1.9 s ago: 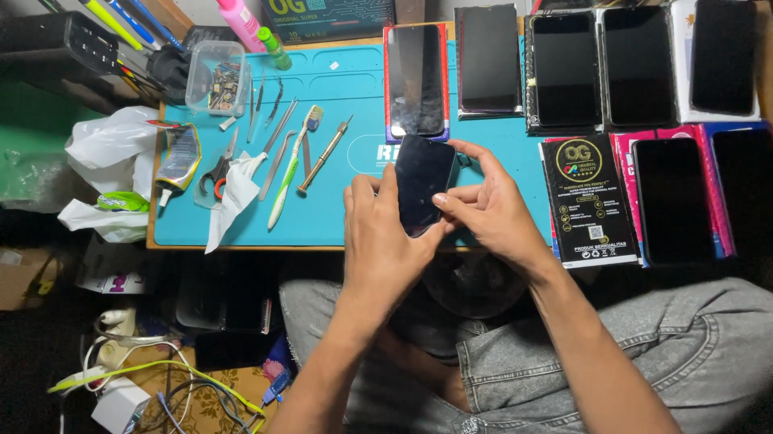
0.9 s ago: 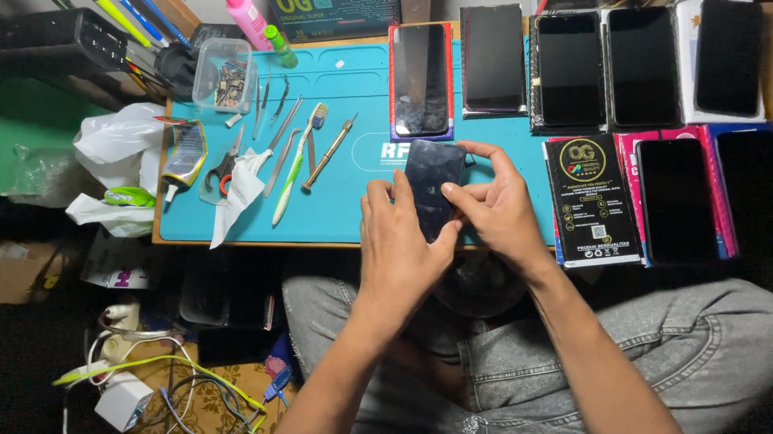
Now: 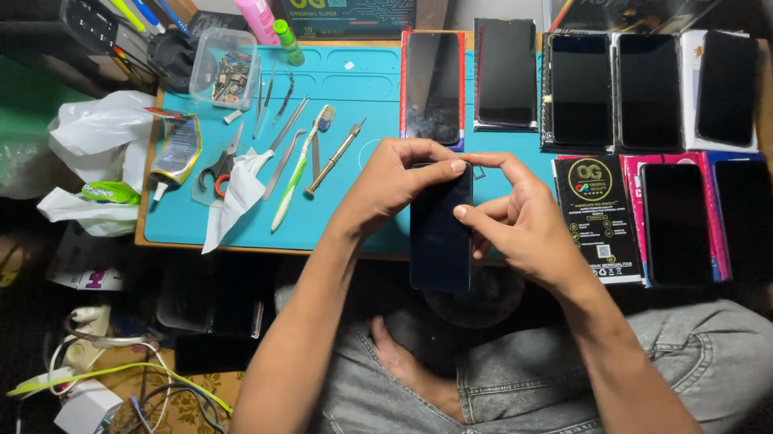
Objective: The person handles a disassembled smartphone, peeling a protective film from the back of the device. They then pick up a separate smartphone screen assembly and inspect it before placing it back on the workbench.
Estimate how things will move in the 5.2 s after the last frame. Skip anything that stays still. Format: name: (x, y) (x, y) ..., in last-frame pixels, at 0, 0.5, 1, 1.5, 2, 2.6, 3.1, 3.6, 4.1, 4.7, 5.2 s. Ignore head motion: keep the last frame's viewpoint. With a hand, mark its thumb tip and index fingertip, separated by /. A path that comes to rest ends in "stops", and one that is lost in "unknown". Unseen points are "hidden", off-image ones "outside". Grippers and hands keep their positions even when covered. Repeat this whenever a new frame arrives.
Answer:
black smartphone body with screen: (441, 227) (467, 200) (474, 198) (475, 200) (456, 230) (469, 195) (478, 185) (475, 184) (487, 184) (456, 189) (468, 186)
left hand: (464, 171)/(465, 160) (434, 182)/(429, 186) (439, 237)/(463, 246) (430, 237)/(449, 235) (422, 163)/(449, 180) (449, 147)/(459, 150) (451, 191)/(460, 169) (447, 188)/(454, 165) (430, 182)/(441, 161) (418, 166)/(416, 135) (420, 178)/(422, 135)
right hand: (460, 215)/(462, 161) (492, 189)/(504, 136) (490, 180)/(513, 132) (490, 183)/(514, 136) (473, 214)/(480, 160) (489, 182)/(509, 135) (492, 197)/(499, 157) (491, 194)/(499, 164) (454, 194)/(488, 130) (434, 216)/(457, 144) (437, 209)/(469, 131)

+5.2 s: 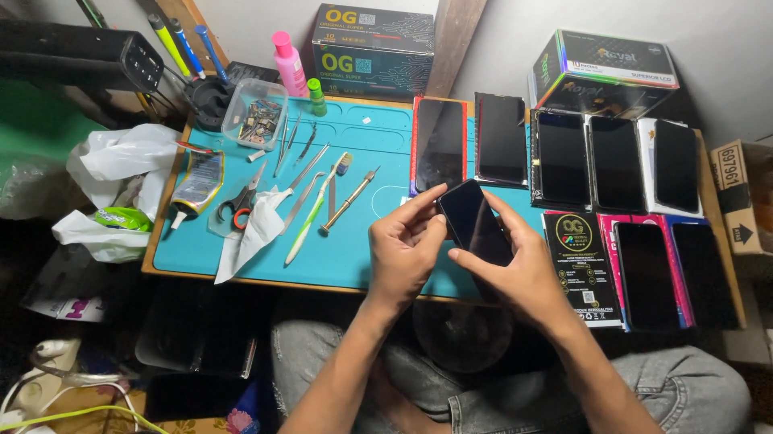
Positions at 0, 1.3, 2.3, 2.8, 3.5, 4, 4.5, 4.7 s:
black smartphone body with screen: (478, 233) (497, 236) (513, 226) (496, 239) (492, 206) (490, 222) (489, 222) (502, 226)
dark phone back cover: hidden hidden hidden hidden (486, 203) (486, 221) (477, 220) (477, 223)
left hand: (435, 223)/(440, 187) (439, 220)/(449, 199) (490, 250)/(487, 225) (458, 212)/(463, 188) (476, 249)/(460, 240) (474, 279)/(482, 244) (460, 275)/(468, 245) (449, 272)/(459, 245)
right hand: (452, 252)/(479, 186) (486, 276)/(499, 167) (491, 201)/(531, 167) (466, 231)/(493, 169) (484, 210)/(501, 192) (477, 246)/(511, 173) (476, 248)/(508, 174) (484, 252)/(505, 173)

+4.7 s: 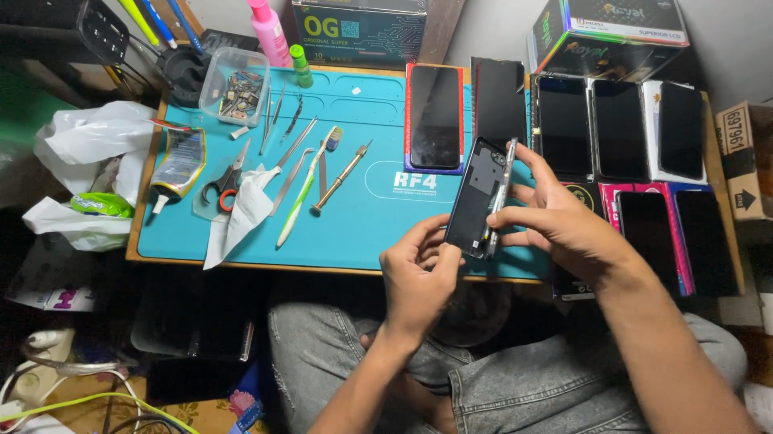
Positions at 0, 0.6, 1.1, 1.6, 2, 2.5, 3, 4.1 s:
black smartphone body with screen: (501, 199) (517, 210) (518, 209) (515, 194) (524, 188) stops
dark phone back cover: (475, 197) (436, 201) (435, 215) stops
left hand: (446, 249)/(456, 220) (400, 245)/(409, 220) (414, 214)/(400, 197) (528, 213)/(499, 170) (536, 208)/(501, 159) (534, 203)/(505, 155) (537, 210)/(501, 152) (535, 213)/(503, 152)
right hand: (482, 226)/(503, 142) (530, 209)/(528, 170) (526, 204)/(513, 173) (528, 197)/(505, 163) (541, 186)/(532, 127) (537, 182)/(527, 124) (541, 183)/(528, 124) (538, 183)/(533, 132)

